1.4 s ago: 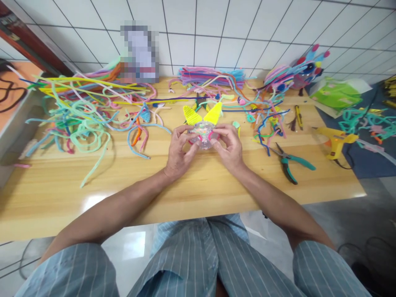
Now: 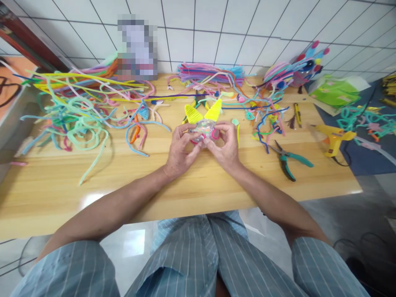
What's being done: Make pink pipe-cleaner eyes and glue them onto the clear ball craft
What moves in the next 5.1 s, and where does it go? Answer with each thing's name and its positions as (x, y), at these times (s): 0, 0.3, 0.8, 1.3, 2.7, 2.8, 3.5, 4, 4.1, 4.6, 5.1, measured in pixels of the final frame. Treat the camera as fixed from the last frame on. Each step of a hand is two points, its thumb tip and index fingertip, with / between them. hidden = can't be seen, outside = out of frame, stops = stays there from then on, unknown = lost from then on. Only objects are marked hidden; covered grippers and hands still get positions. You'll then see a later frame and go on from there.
left hand: (201, 142)/(201, 135) (201, 144)/(202, 136) (202, 143)/(202, 135) (203, 144)/(203, 133) (196, 135)/(191, 128) (194, 132)/(191, 129) (196, 134)/(190, 129) (203, 140)/(193, 126) stops

